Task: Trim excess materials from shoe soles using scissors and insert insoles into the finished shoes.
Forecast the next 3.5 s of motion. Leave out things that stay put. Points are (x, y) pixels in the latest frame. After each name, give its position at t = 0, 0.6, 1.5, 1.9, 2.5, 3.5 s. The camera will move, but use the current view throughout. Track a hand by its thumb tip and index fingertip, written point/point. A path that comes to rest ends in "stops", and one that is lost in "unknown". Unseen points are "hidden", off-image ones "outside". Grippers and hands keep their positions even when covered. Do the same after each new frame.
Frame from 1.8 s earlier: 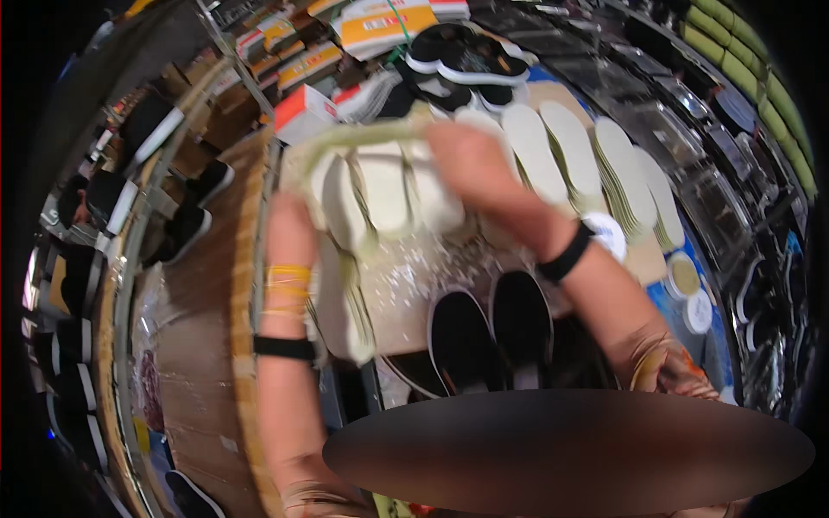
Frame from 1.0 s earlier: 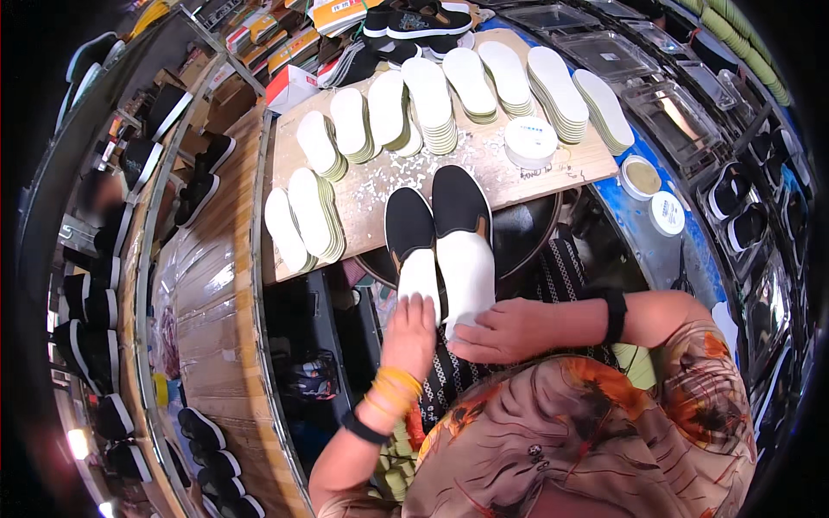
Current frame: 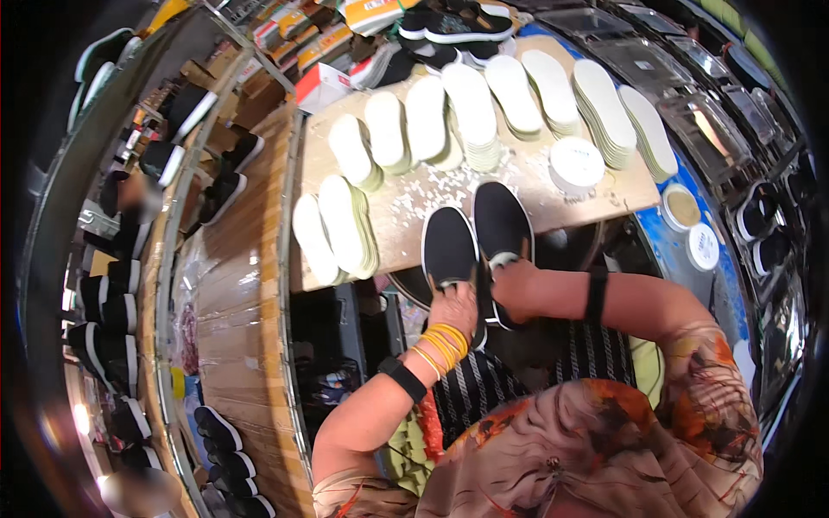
pair of black slip-on shoes: (477, 256) (482, 258) hidden hidden (212, 247) (212, 247)
pair of black slip-on shoes: (762, 231) (762, 231) (762, 231) (760, 193) hidden (469, 267)
left hand: (463, 320)/(463, 284) (485, 279)/(480, 274) (296, 223)/(298, 221) (484, 312)/(481, 303) (519, 294)/(511, 282) (491, 278)/(466, 283)
right hand: (518, 309)/(507, 296) (548, 303)/(539, 281) (562, 317)/(557, 300) (748, 210)/(768, 193) unknown

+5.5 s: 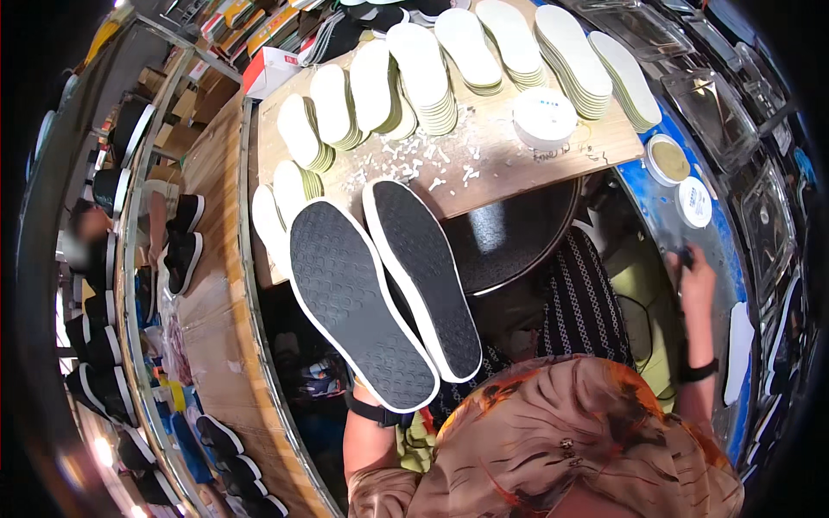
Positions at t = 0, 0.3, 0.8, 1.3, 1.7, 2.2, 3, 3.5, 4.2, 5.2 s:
black scissors: (685, 265) (702, 293) (707, 298) (707, 298) (707, 298) (707, 298) (707, 298) (707, 298) (707, 298) hidden
pair of black slip-on shoes: (385, 291) (395, 282) (468, 234) (474, 241) (474, 241) (474, 241) (474, 241) (474, 241) (464, 232) hidden
white and green insole: hidden hidden (577, 50) (577, 50) (575, 44) (566, 14) (446, 344) (443, 275) hidden hidden
white and green insole: hidden hidden (639, 70) (633, 70) (633, 69) (639, 56) (524, 394) (508, 283) (501, 262) hidden
left hand: (386, 329)/(397, 319) (393, 315)/(401, 301) (434, 288)/(437, 272) (268, 145)/(262, 156) (606, 106)/(586, 76) (561, 28)/(547, 23) (439, 413)/(438, 394) (443, 321)/(447, 293) (468, 250)/(458, 255) (202, 200)/(207, 182)
right hand: (664, 261)/(674, 244) (695, 291)/(705, 274) (528, 270)/(516, 239) (643, 132)/(637, 113) (643, 133)/(640, 123) (676, 106)/(671, 93) (574, 371)/(562, 358) (525, 303)/(508, 295) (501, 306)/(497, 301) (446, 33)/(439, 41)

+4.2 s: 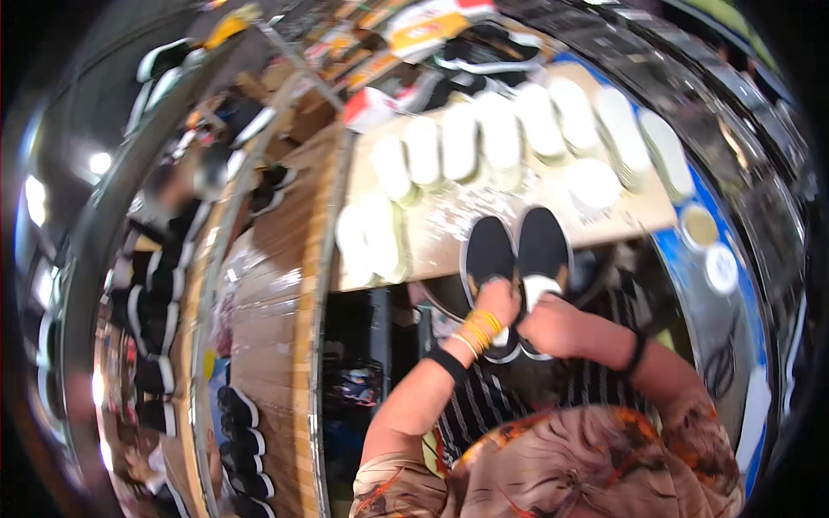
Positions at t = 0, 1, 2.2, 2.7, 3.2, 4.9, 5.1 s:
pair of black slip-on shoes: hidden hidden hidden (131, 342) (188, 436) (145, 392) (145, 392)
pair of black slip-on shoes: hidden (234, 137) (211, 184) (192, 177) (192, 177) hidden hidden
left hand: (517, 291)/(508, 295) (317, 193)/(322, 182) (216, 174)/(204, 175) (151, 359)/(155, 357) (184, 456)/(179, 455) (186, 216)/(190, 212) (183, 326)/(191, 314)
right hand: (535, 338)/(533, 335) (517, 112)/(513, 117) (441, 160)/(437, 160) (320, 122)/(311, 139) (340, 159)/(332, 173) (391, 205)/(390, 213) (387, 206)/(384, 212)

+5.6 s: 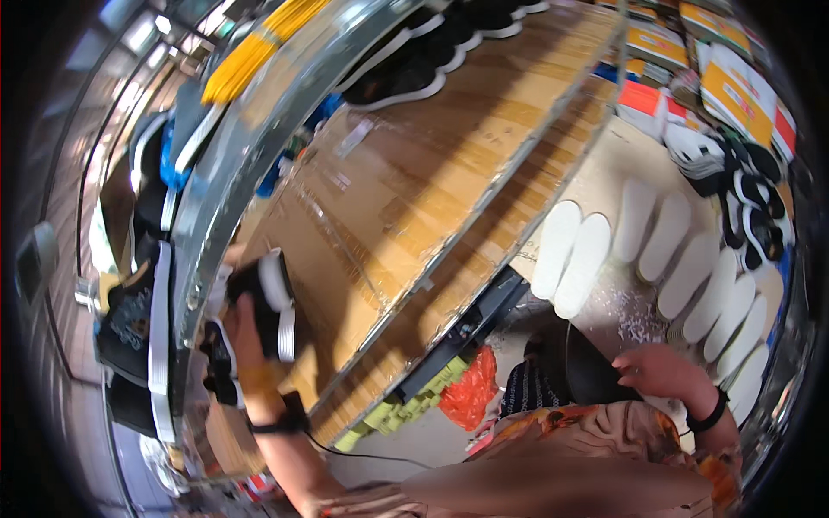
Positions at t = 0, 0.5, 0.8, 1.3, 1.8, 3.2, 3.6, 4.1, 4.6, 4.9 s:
black scissors: hidden hidden hidden hidden hidden outside outside outside (608, 451) (606, 432)
pair of black slip-on shoes: (266, 308) (487, 228) (492, 281) (241, 315) hidden hidden hidden hidden hidden hidden
pair of black slip-on shoes: hidden hidden hidden hidden hidden (640, 408) (609, 388) (610, 371) (546, 344) (553, 355)
left hand: (247, 299)/(249, 284) (351, 314)/(397, 259) (391, 366)/(405, 295) (247, 309)/(233, 307) (374, 286)/(374, 263) (615, 410)/(618, 381) (580, 377)/(576, 374) (594, 376)/(598, 367) (516, 381)/(528, 372) (515, 386)/(527, 378)
right hand: (624, 384)/(619, 363) (654, 414)/(653, 393) (660, 415)/(659, 397) (596, 387)/(596, 374) (616, 401)/(618, 390) (596, 459)/(598, 460) (618, 465)/(628, 460) outside (591, 445)/(608, 427) (587, 420)/(611, 405)

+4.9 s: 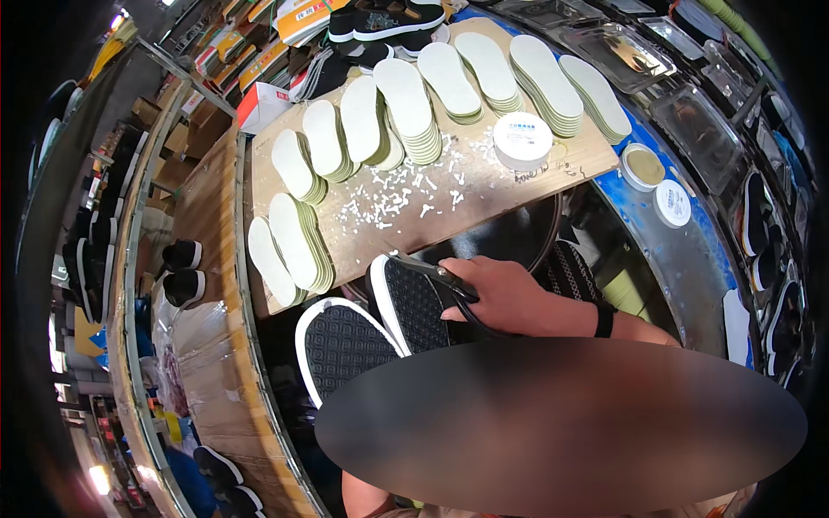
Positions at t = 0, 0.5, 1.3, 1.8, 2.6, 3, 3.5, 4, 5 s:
black scissors: (447, 282) (452, 292) (686, 283) (685, 275) stops
pair of black slip-on shoes: (378, 324) (406, 351) (380, 307) (423, 272) (427, 263) (427, 263) (427, 263) (427, 263) (418, 262)
white and green insole: hidden hidden hidden (447, 72) (456, 53) (451, 41) (305, 329) (390, 362) (388, 287)
white and green insole: hidden hidden hidden (485, 57) (491, 49) (490, 43) (544, 217) (425, 397) (452, 336)
left hand: (375, 388)/(380, 369) (390, 370)/(401, 353) (387, 335)/(396, 318) (397, 318)/(396, 302) (473, 126)/(454, 100) (448, 82)/(440, 83) (224, 374)/(242, 357) (431, 399)/(426, 375) (394, 344)/(399, 301)
right hand: (449, 312)/(447, 267) (457, 323)/(457, 286) (684, 275)/(691, 255) (505, 269)/(491, 244) (502, 109)/(499, 100) (495, 82)/(496, 83) (664, 151)/(651, 140) (491, 413)/(466, 409) (468, 398)/(469, 390)

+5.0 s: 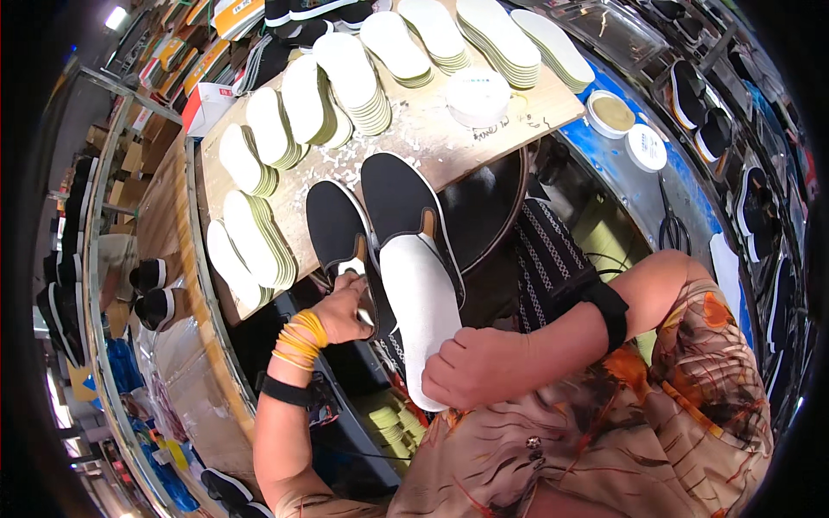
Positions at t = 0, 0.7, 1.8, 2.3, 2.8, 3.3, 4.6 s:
pair of black slip-on shoes: (382, 240) (376, 227) (383, 233) (384, 237) (387, 230) (204, 253) hidden
pair of black slip-on shoes: (700, 111) (700, 111) (700, 111) (700, 111) hidden hidden (668, 63)
white and green insole: (422, 317) (404, 293) (403, 304) (400, 259) (401, 247) (189, 237) hidden
left hand: (370, 331)/(367, 284) (384, 269)/(358, 262) (402, 289)/(384, 275) (403, 290)/(387, 273) (400, 252)/(388, 268) (176, 260)/(178, 271) (436, 268)/(434, 263)
right hand: (454, 380)/(454, 372) (446, 347)/(445, 339) (446, 341)/(444, 332) (431, 275)/(430, 269) (438, 294)/(436, 287) (547, 204)/(539, 194) (681, 49)/(680, 46)

